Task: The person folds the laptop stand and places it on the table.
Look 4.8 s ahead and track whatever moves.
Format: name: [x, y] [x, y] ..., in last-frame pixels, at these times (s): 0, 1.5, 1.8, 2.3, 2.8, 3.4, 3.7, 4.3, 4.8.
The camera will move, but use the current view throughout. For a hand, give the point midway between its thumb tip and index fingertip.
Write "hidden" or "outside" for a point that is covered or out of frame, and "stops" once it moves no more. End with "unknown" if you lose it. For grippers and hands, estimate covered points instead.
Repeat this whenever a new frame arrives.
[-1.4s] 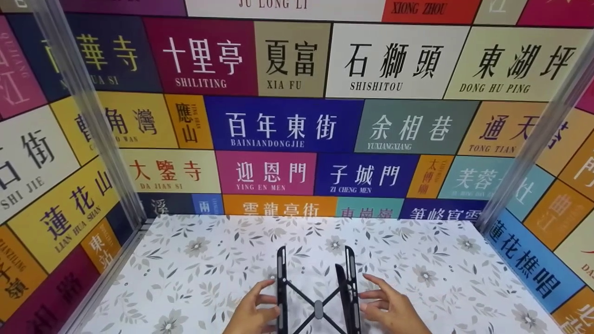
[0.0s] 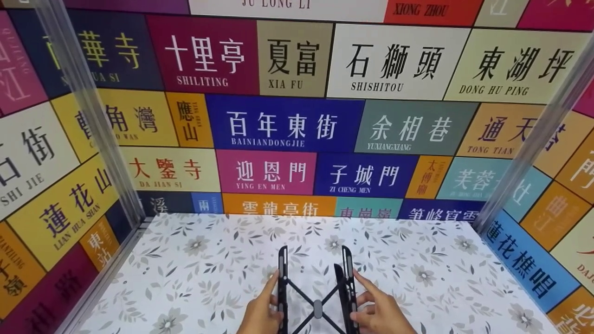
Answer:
left hand: [286, 289] [294, 292] [295, 292] [296, 295] [302, 294] [307, 295] [310, 296] [317, 298] [319, 299]
right hand: [357, 287] [352, 292] [350, 293] [346, 293] [343, 295] [339, 295] [337, 296] [332, 296] [330, 297]

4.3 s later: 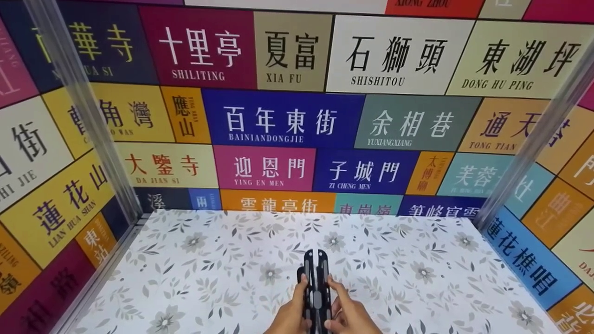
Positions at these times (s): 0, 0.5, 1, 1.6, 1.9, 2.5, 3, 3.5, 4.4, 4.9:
left hand: [315, 296] [318, 297] [318, 298] [315, 300] [323, 317] [332, 318] [330, 320] [327, 321] stops
right hand: [331, 294] [328, 295] [330, 295] [338, 272] [337, 245] [319, 247] [319, 249] [321, 250] [325, 252] [328, 253]

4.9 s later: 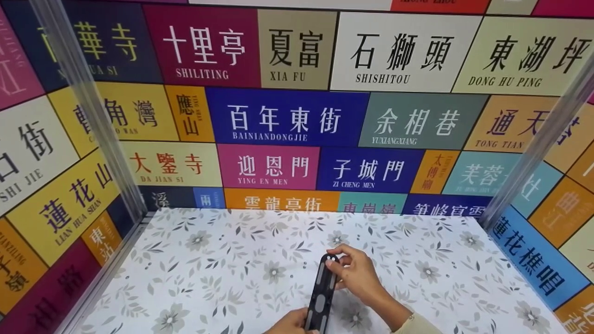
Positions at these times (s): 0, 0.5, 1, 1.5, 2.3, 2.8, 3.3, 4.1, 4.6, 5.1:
right hand: [332, 252] [335, 255] [339, 257] [342, 259] [348, 263] [352, 266] [355, 267] [356, 269] [363, 285] [360, 295]

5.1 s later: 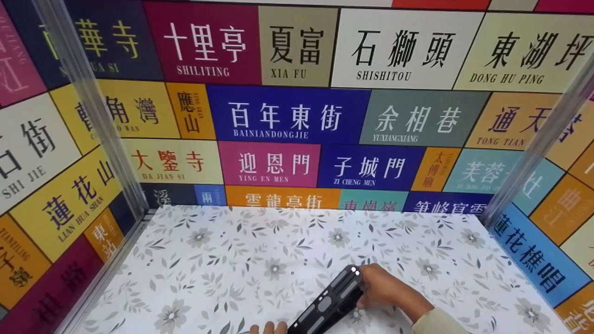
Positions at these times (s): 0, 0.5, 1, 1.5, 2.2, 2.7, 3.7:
left hand: [299, 330] outside outside [294, 333] [281, 327] [279, 311] [290, 296]
right hand: [360, 292] [362, 294] [363, 298] [368, 303] [371, 315] [368, 327] unknown

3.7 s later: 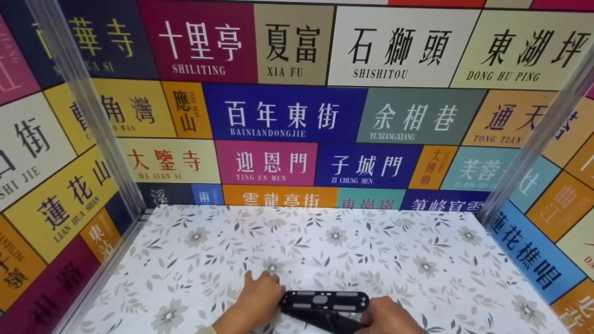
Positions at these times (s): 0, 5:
left hand: [287, 295] [317, 282]

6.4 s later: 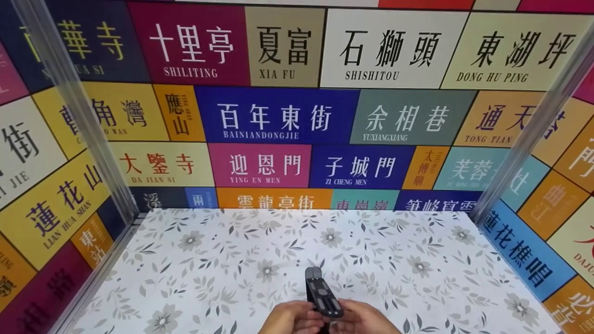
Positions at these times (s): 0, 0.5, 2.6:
left hand: [321, 303] [315, 282] unknown
right hand: [338, 299] [333, 286] unknown

